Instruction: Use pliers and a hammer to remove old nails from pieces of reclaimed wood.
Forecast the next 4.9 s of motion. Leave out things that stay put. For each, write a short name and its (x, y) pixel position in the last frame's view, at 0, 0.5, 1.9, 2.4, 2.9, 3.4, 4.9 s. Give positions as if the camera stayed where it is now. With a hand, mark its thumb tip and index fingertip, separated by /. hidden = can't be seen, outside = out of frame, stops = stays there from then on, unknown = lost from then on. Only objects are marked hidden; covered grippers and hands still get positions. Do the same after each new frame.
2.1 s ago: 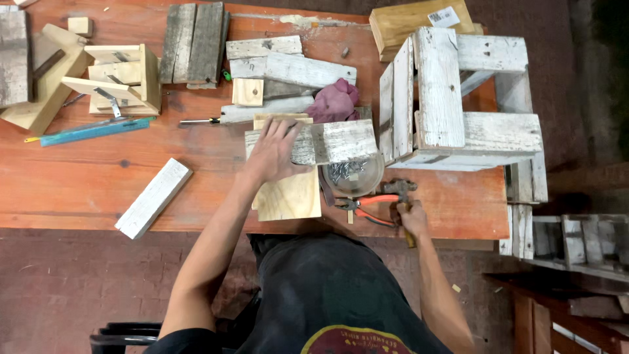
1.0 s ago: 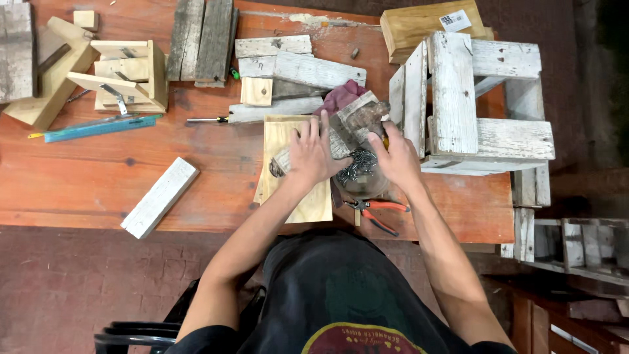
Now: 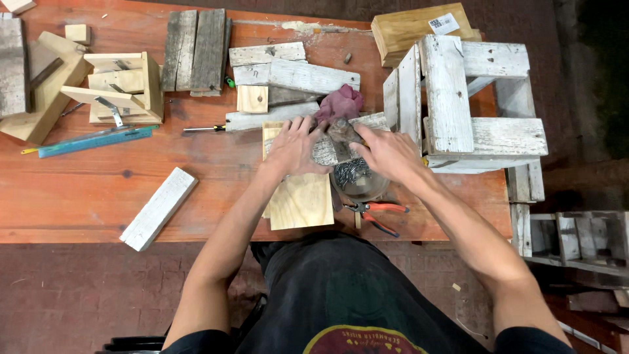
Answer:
yellow-handled hammer: (364, 141) (364, 140) (372, 115) (372, 120) (371, 119) (368, 121) (366, 132)
right hand: (356, 147)/(356, 131) (356, 144)/(355, 130) (359, 115)/(362, 115) (359, 118)/(364, 123) (359, 117)/(361, 121) (354, 120)/(359, 124) (357, 139)/(357, 123)

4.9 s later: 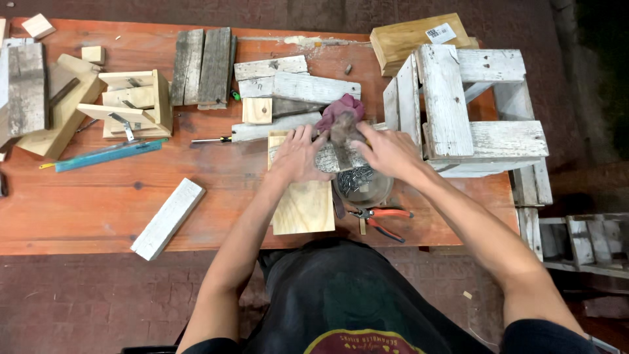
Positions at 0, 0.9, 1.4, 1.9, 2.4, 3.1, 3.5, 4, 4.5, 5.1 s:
weathered white plank with a dark band: (333, 152) (334, 153) (335, 149) (363, 137) (329, 116) (319, 116) (324, 128) (314, 120) (326, 121) (334, 122)
yellow-handled hammer: (366, 139) (367, 149) (419, 153) (442, 222) (426, 210) stops
orange-handled pliers: (374, 217) (374, 217) (374, 217) (374, 217) (374, 217) (380, 215) (379, 217) (394, 224) (366, 169) (365, 173)
left hand: (334, 182)/(326, 134) (330, 184)/(325, 137) (333, 180)/(327, 132) (328, 184)/(348, 116) (300, 146)/(336, 123) (305, 106)/(338, 119) (305, 103)/(351, 121) (318, 136)/(322, 138) (321, 153)/(329, 133) (326, 155)/(337, 131)
right hand: (357, 146)/(358, 130) (360, 156)/(362, 143) (399, 146)/(401, 153) (423, 219)/(426, 223) (409, 202)/(417, 205) (371, 237)/(375, 222) (383, 236)/(383, 223) (397, 237)/(395, 236) (391, 179)/(377, 182) (379, 179)/(359, 181)

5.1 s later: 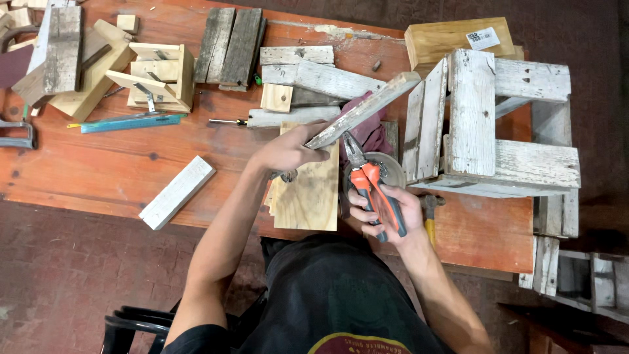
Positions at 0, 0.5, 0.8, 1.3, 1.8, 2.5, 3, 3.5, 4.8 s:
weathered white plank with a dark band: (344, 122) (342, 137) (342, 148) (332, 153) (333, 156) stops
yellow-handled hammer: (429, 222) (429, 222) (429, 222) (429, 222) (430, 222) (380, 151) (367, 148) (369, 149) (373, 146)
orange-handled pliers: (369, 180) (370, 221) (376, 236) (376, 226) stops
left hand: (331, 155)/(346, 131) (334, 165)/(341, 118) (341, 176)/(345, 135) (338, 186)/(336, 133) (336, 189)/(332, 136) (341, 184)/(337, 135) stops
right hand: (383, 188)/(362, 187) (372, 236)/(386, 233) (379, 250)/(379, 237) (396, 224)/(409, 225) (420, 218)/(430, 210) (367, 148)/(384, 140) (357, 150)/(370, 138) (358, 153)/(369, 139) (362, 144)/(374, 132)

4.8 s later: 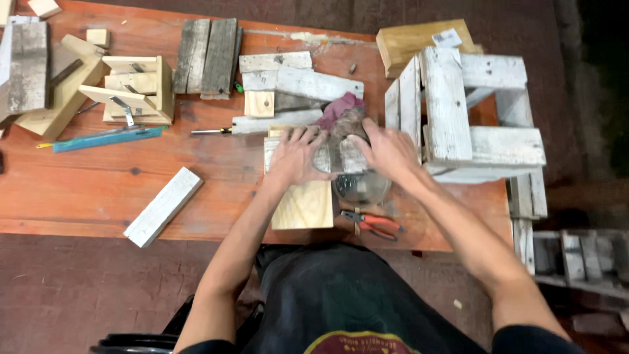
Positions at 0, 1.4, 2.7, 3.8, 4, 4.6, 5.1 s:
weathered white plank with a dark band: (328, 154) (329, 150) (391, 139) (346, 127) (333, 117) (357, 111) (355, 105)
yellow-handled hammer: (367, 137) (408, 157) (421, 206) (439, 186) stops
orange-handled pliers: (368, 222) (368, 222) (368, 222) (370, 224) (377, 225) (376, 174) (375, 169)
left hand: (336, 181)/(326, 134) (334, 177)/(325, 130) (383, 182)/(370, 119) (349, 122)/(347, 125) (336, 130)/(325, 142) (341, 131)/(343, 128) (340, 128)/(337, 128)
right hand: (353, 138)/(363, 126) (387, 158)/(394, 153) (404, 208)/(415, 204) (375, 240)/(375, 224) (379, 237)/(383, 240) (397, 190)/(383, 193) (397, 185)/(384, 185)

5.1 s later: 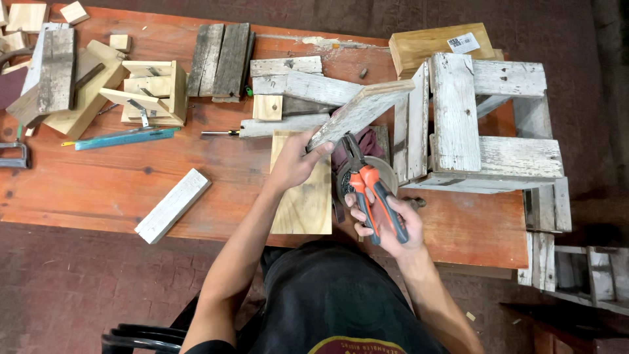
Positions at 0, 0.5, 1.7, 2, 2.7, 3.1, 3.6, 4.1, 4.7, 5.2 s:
weathered white plank with a dark band: (349, 118) (354, 117) (307, 104) (326, 128) (320, 158) (319, 156) (326, 169) (326, 164) (324, 166) (322, 167)
orange-handled pliers: (368, 183) (364, 180) (360, 179) (364, 200) (368, 229) (370, 228) (375, 237) (401, 166) (348, 131) (335, 147)
left hand: (333, 141)/(331, 141) (335, 148)/(335, 130) (301, 129)/(298, 142) (308, 150)/(319, 120) (312, 162)/(323, 150) (323, 161)/(314, 154) (327, 165)/(321, 153) (338, 194)/(325, 142) stops
right hand: (388, 201)/(376, 200) (378, 192)/(363, 184) (360, 201)/(348, 183) (369, 216)/(356, 192) (370, 242)/(373, 233) (370, 242)/(376, 234) (369, 252)/(369, 233) (393, 159)/(391, 168) (343, 119)/(344, 130) (334, 130)/(337, 138)

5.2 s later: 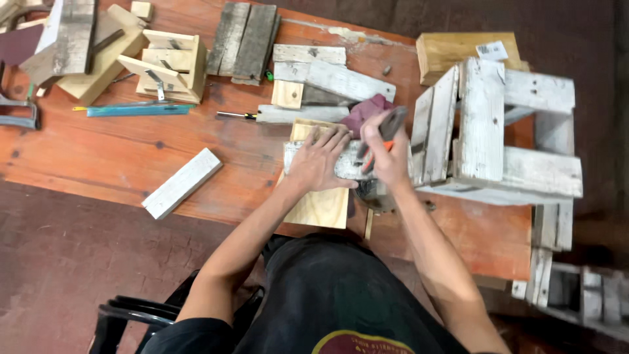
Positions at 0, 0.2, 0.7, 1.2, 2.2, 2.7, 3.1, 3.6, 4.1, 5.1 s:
weathered white plank with a dark band: (344, 160) (348, 160) (347, 159) (346, 158) (353, 137) (336, 98) (348, 131) (344, 155) (352, 143) (347, 133)
orange-handled pliers: (383, 141) (374, 147) (396, 144) (382, 144) (398, 194) (382, 195) (393, 153) (405, 160) (399, 158) (412, 158)
left hand: (357, 189)/(351, 134) (356, 191)/(351, 137) (356, 187)/(350, 135) (358, 185)/(350, 134) (363, 163)/(353, 122) (315, 95)/(322, 92) (333, 104)/(337, 109) (337, 125)/(342, 128) (351, 125)/(353, 126) (341, 120)/(342, 116)
right hand: (368, 123)/(370, 132) (356, 136)/(356, 143) (391, 124)/(385, 132) (369, 129)/(366, 140) (399, 174)/(395, 179) (367, 207)/(375, 182) (395, 176)/(400, 167) (416, 192)/(423, 180) (410, 186)/(417, 178) (413, 181)/(425, 169)

